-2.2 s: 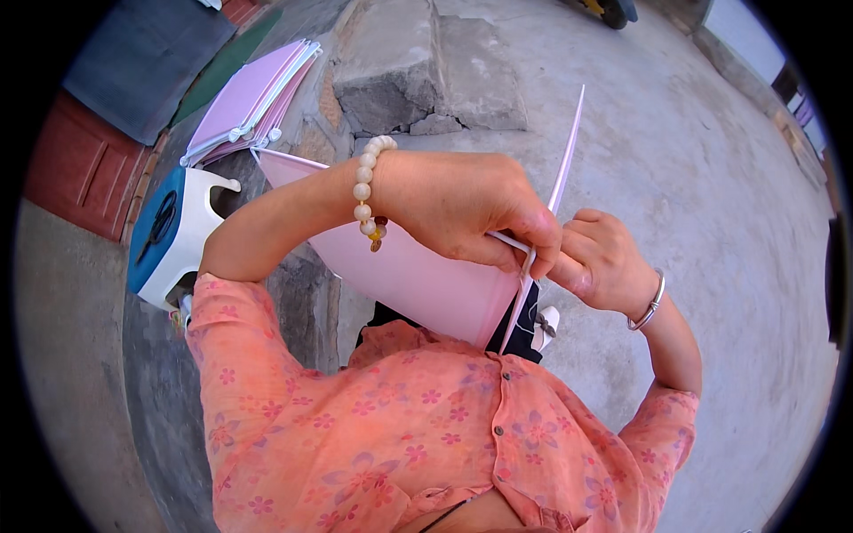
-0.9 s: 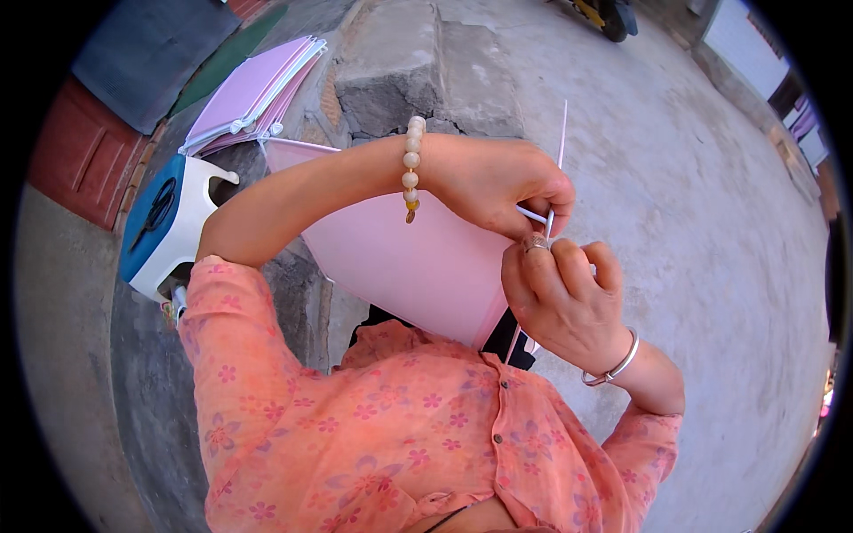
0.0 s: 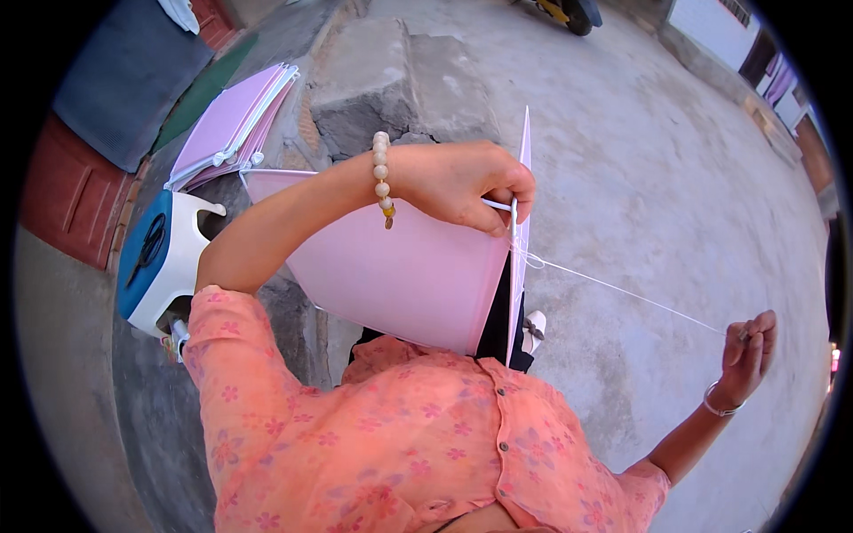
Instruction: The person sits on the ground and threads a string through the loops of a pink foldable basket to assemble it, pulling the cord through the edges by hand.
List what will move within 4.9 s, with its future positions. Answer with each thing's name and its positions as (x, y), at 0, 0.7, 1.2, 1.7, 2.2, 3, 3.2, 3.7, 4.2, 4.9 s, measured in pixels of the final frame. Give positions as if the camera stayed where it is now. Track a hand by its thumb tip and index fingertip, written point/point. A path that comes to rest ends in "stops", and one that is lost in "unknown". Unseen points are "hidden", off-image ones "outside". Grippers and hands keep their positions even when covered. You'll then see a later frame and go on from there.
pink folding basket panels: (420, 266) (436, 272) (433, 270) (444, 276) (471, 288) (491, 252) (453, 244) (409, 265) (402, 272) (409, 261)
white string with needle: (620, 290) (519, 294) (528, 286) (559, 286) (544, 281) (531, 258) (532, 230) (527, 226) (524, 231) (545, 262)
left hand: (496, 232)/(505, 218) (489, 239)/(499, 227) (494, 242)/(504, 230) (498, 257)/(517, 249) (505, 264)/(523, 233) (487, 263)/(492, 250) (491, 207)/(492, 191) (487, 223)/(492, 209) (488, 224)/(497, 194) (488, 223)/(493, 211)
right hand: (760, 330)/(750, 337) (536, 298)/(558, 274) (529, 303)/(540, 308) (618, 307)/(601, 322) (603, 238)/(586, 259) (594, 212)/(577, 235) (600, 180)/(583, 203) (567, 183)/(565, 200) (564, 194)/(560, 208) (593, 288)/(585, 298)

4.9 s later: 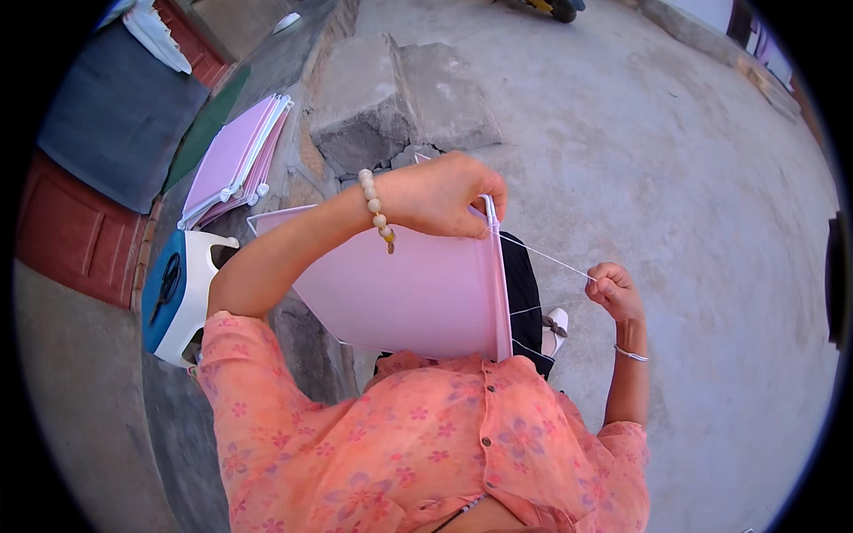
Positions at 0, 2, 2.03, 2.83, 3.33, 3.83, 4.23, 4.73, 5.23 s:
pink folding basket panels: (407, 277) (434, 268) (431, 269) (397, 277) stops
white string with needle: (552, 260) (517, 306) (514, 304) (521, 229) (517, 224) (509, 203) stops
left hand: (480, 230)/(485, 217) (465, 215)/(475, 206) (464, 214)/(473, 205) (470, 209)/(484, 198) (473, 207)/(488, 197) (471, 204)/(488, 196) (470, 205)/(489, 197) (491, 203)/(488, 199) (486, 203)/(487, 199)
right hand: (603, 281)/(597, 293) (588, 255)/(584, 259) (582, 253)/(579, 257) (531, 215)/(521, 193) (530, 212)/(521, 210) (537, 189)/(523, 184) (564, 192)/(553, 211) (527, 192)/(519, 202) (511, 209)/(509, 214)

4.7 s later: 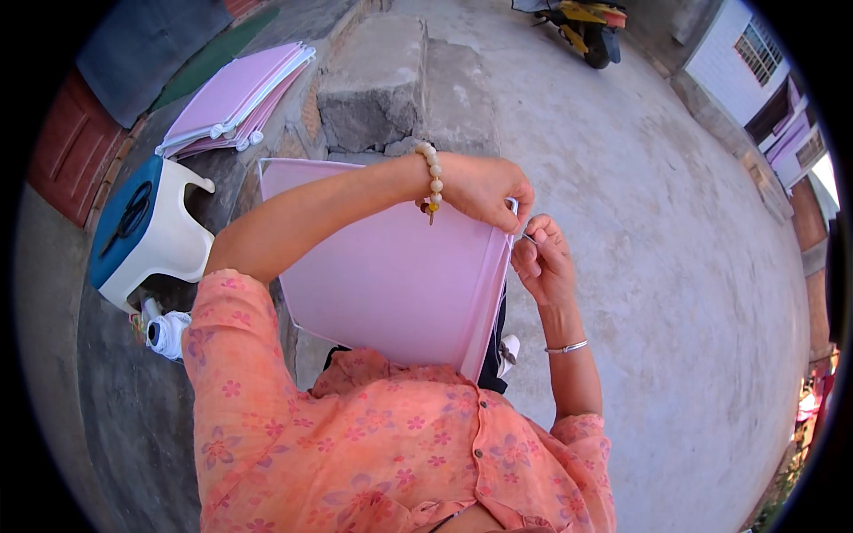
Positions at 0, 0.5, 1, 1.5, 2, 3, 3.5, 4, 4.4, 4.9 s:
pink folding basket panels: (397, 272) (396, 273) (409, 276) (441, 277) (440, 269) (491, 230) stops
white string with needle: (521, 239) (521, 240) (532, 249) (539, 281) (525, 267) (441, 313) (445, 303) (444, 319) (448, 313) (449, 313)
left hand: (514, 231)/(509, 225) (508, 229)/(506, 224) (502, 243)/(527, 240) (524, 256)/(555, 254) (518, 238)/(552, 243) (440, 294)/(463, 292) (439, 300)/(457, 297) (435, 305)/(451, 309) stops
right hand: (546, 230)/(534, 236) (524, 240)/(520, 243) (519, 266)/(518, 272) (537, 307)/(534, 303) (530, 272)/(524, 273) (467, 321)/(469, 314) (477, 312)/(476, 304) (489, 315)/(496, 307) (496, 311)/(471, 303) (496, 317)/(472, 308)

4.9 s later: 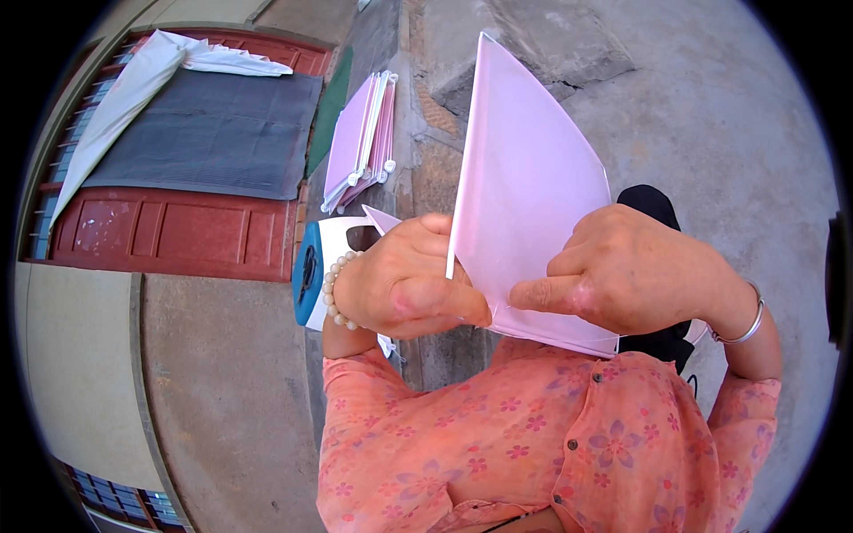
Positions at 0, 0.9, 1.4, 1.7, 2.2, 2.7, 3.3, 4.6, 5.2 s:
pink folding basket panels: (522, 207) (481, 289) (473, 278) (473, 277) (472, 276) (484, 273) (495, 277) (522, 239) (506, 221)
white string with needle: (504, 310) (596, 323) (619, 236) (613, 242) (612, 251) (580, 284) (581, 317) (561, 320) (491, 319)
left hand: (479, 312)/(484, 316) (520, 270)/(548, 252) (531, 258)/(566, 243) (535, 260)/(569, 243) (538, 263)/(572, 230) (549, 243)/(568, 211) (555, 234)/(570, 213) (460, 283)/(464, 269) (448, 313)/(438, 309)
right hand: (569, 305)/(542, 297) (591, 244)/(579, 247) (612, 231)/(615, 232) (601, 240)/(609, 241) (605, 245)/(575, 209) (608, 279)/(571, 282) (559, 418)/(562, 419) (604, 267)/(592, 257) (536, 302)/(547, 297)

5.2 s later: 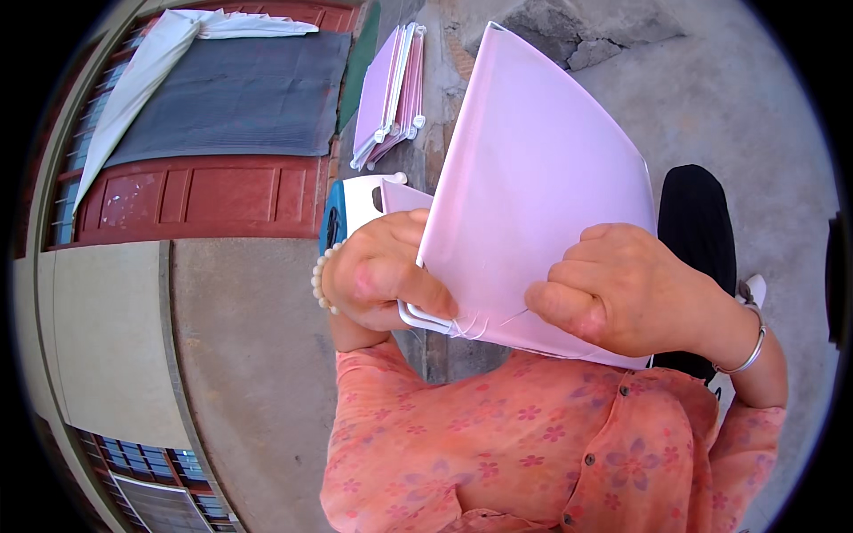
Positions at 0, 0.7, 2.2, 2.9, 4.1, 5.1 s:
pink folding basket panels: (533, 207) (527, 205) (514, 249) (488, 281) (528, 258) (527, 255)
white string with needle: (507, 322) (503, 323) (617, 330) (613, 318) (634, 295) (562, 338)
left hand: (455, 314)/(444, 310) (452, 314)/(442, 304) (497, 271)/(502, 259) (540, 257)/(558, 223) (596, 207)/(629, 161) (627, 199)/(654, 161)
right hand: (562, 307)/(575, 304) (568, 315)/(582, 309) (609, 270)/(577, 269) (641, 249)/(600, 246) (656, 228)/(633, 166) (546, 355)/(547, 361)

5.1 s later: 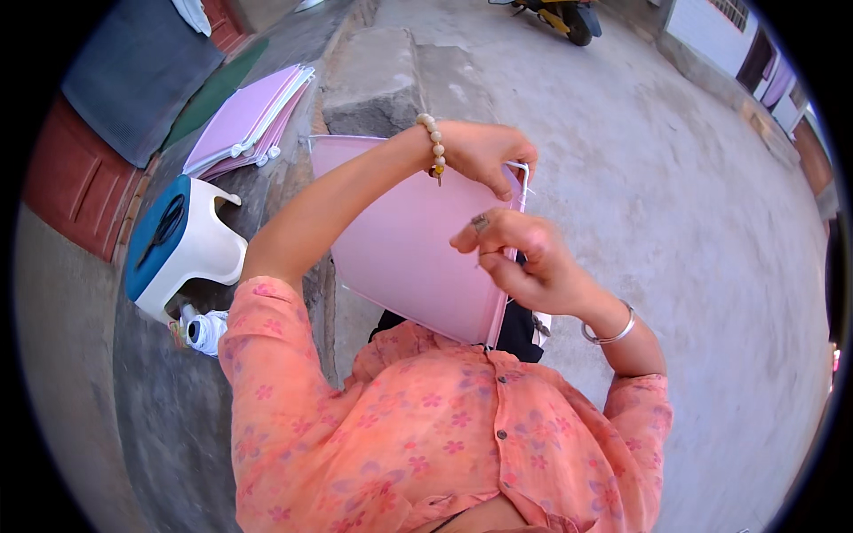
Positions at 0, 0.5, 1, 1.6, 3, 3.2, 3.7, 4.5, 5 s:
pink folding basket panels: (416, 240) (430, 241) (435, 243) (442, 244) (493, 152) (487, 170) (466, 212) stops
white string with needle: (510, 233) (654, 262) (521, 235) (553, 236) (575, 260) (537, 224) (526, 286) stops
left hand: (506, 194)/(519, 181) (497, 196)/(510, 183) (501, 203)/(515, 188) (506, 217)/(522, 202) (490, 117)/(509, 106) (475, 155)/(502, 144) (455, 219)/(467, 217) (384, 345)/(391, 343) (379, 360)/(388, 360)

